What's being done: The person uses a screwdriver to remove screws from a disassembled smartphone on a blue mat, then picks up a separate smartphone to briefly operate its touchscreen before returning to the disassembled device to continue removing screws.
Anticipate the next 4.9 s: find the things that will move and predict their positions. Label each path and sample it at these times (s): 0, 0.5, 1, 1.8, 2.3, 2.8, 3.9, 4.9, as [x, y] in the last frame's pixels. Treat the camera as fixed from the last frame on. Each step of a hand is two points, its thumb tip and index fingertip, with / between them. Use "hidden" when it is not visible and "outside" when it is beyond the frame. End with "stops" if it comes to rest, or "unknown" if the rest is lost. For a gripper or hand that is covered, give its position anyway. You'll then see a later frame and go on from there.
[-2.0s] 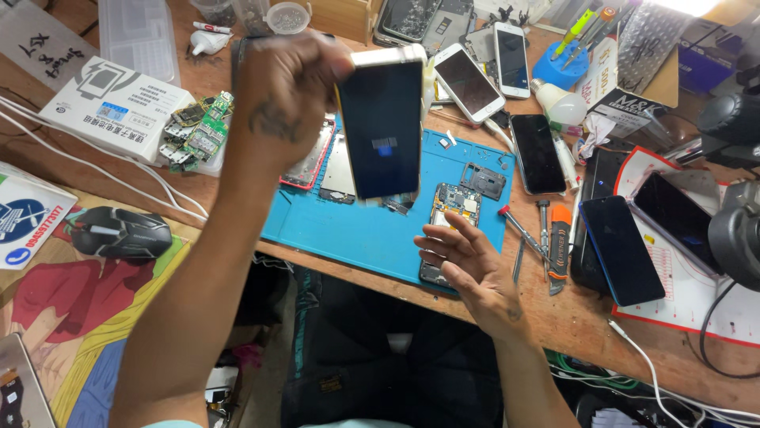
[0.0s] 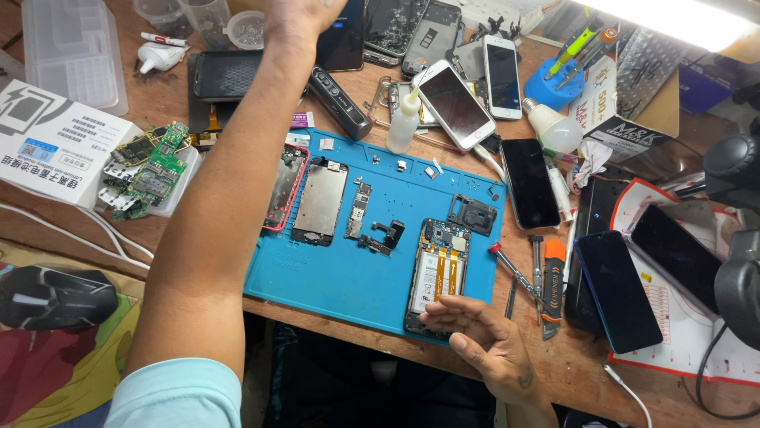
red-capped precision screwdriver: [514, 271] [514, 271] [514, 271] [508, 265] [527, 264] [457, 298] [451, 318] [452, 305]
right hand: [455, 337]/[443, 301] [456, 340]/[445, 305] [472, 341]/[462, 303] [509, 277]/[522, 267] [505, 279]/[526, 265] [443, 316]/[465, 277] [431, 326]/[459, 305] [455, 317]/[466, 286]

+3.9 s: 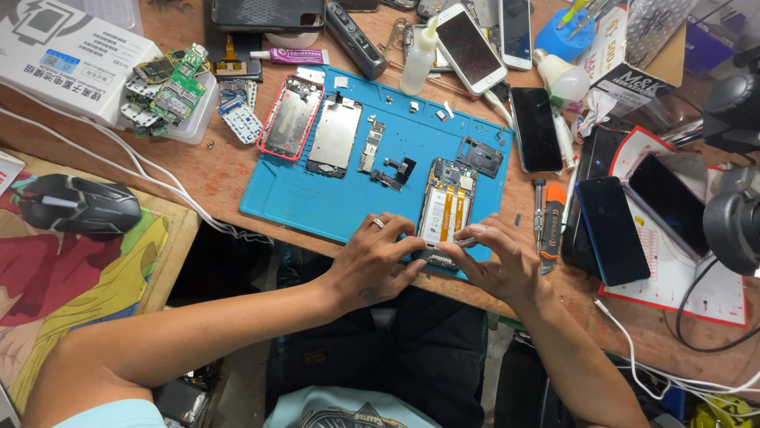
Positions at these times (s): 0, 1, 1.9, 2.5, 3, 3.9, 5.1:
right hand: [442, 250]/[475, 220] [465, 242]/[479, 210] [452, 251]/[467, 217] [464, 247]/[473, 213] [461, 249]/[474, 213] [445, 253]/[448, 239] [438, 259]/[448, 251]

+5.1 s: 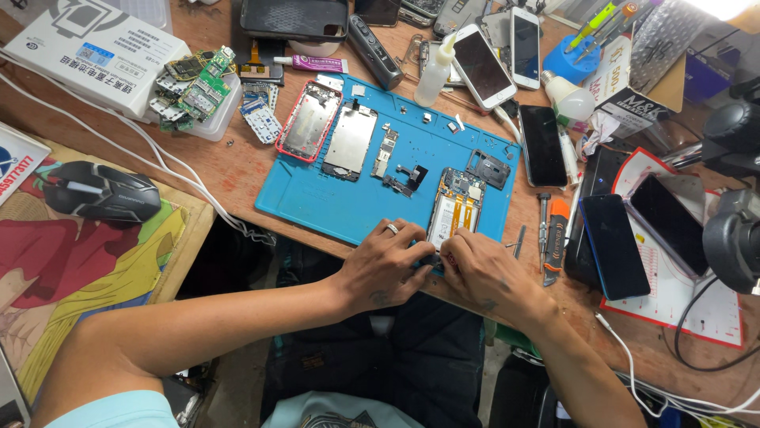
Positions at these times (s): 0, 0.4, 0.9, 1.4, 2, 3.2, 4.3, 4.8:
red-capped precision screwdriver: hidden [503, 187] [501, 132] [484, 143] [479, 144] [476, 139] [510, 138] [558, 151]
right hand: [443, 264]/[453, 256] [490, 186]/[500, 178] [493, 133]/[499, 131] [475, 143]/[480, 136] [476, 144]/[473, 134] [476, 143]/[483, 133] [509, 147]/[504, 138] [537, 148]/[538, 149]

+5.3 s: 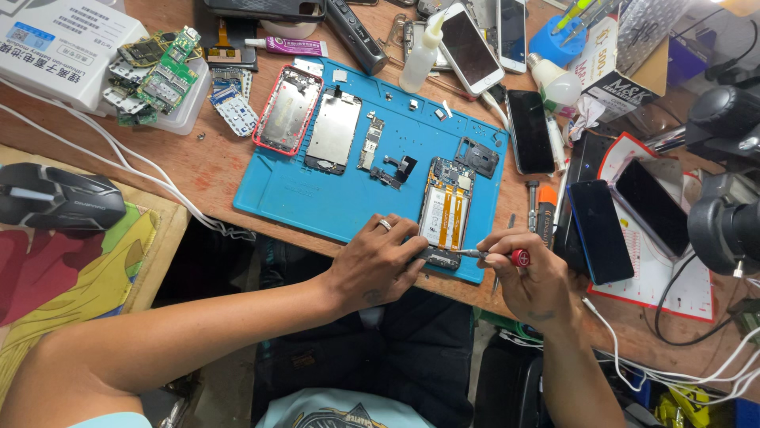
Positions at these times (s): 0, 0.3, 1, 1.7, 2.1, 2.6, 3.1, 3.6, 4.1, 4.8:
red-capped precision screwdriver: [489, 254] [487, 257] [477, 251] [467, 257] [474, 257] [476, 256] [479, 254] [478, 254] [485, 241] [455, 246]
right hand: [491, 259]/[497, 249] [489, 261]/[495, 252] [465, 255]/[488, 246] [465, 270]/[478, 255] [464, 270]/[481, 248] [466, 270]/[485, 245] [468, 259]/[484, 232] [464, 268]/[486, 226] [482, 252]/[487, 221] [454, 254]/[457, 246]

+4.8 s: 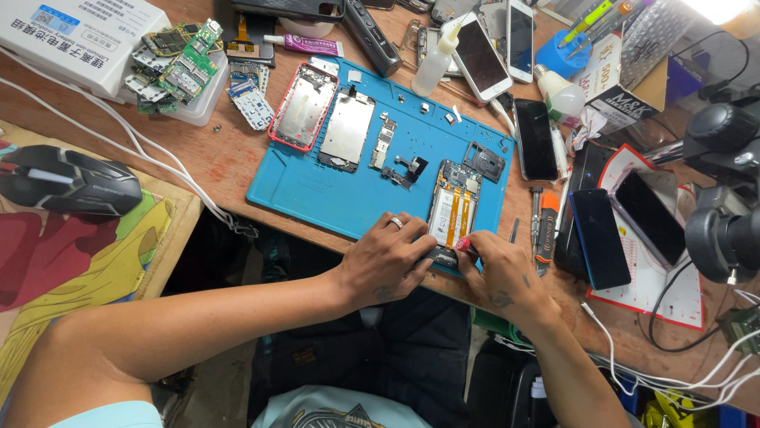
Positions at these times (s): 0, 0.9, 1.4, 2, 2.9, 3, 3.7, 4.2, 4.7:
red-capped precision screwdriver: [461, 246] [458, 247] [464, 241] [517, 253] [483, 263] [481, 264] [471, 264] stops
right hand: [459, 254]/[462, 246] [456, 261]/[460, 254] [468, 251]/[466, 246] [502, 254]/[511, 248] [468, 269]/[486, 243] [465, 270]/[486, 244] [451, 270]/[478, 251] [452, 271]/[477, 252] [457, 277]/[478, 255]

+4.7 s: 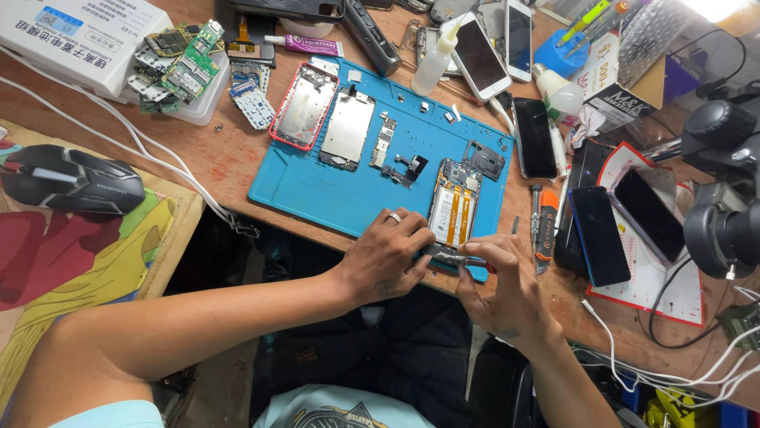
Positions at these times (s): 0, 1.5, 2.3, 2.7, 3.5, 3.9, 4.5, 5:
red-capped precision screwdriver: [471, 260] [485, 250] [503, 248] [444, 256] [434, 263] [435, 263] [434, 264] [508, 141]
right hand: [457, 273]/[479, 251] [461, 255]/[488, 226] [490, 254]/[543, 202] [446, 265]/[447, 255] [438, 270]/[445, 259] [431, 266]/[447, 258] [434, 265]/[449, 258] [507, 147]/[517, 139]

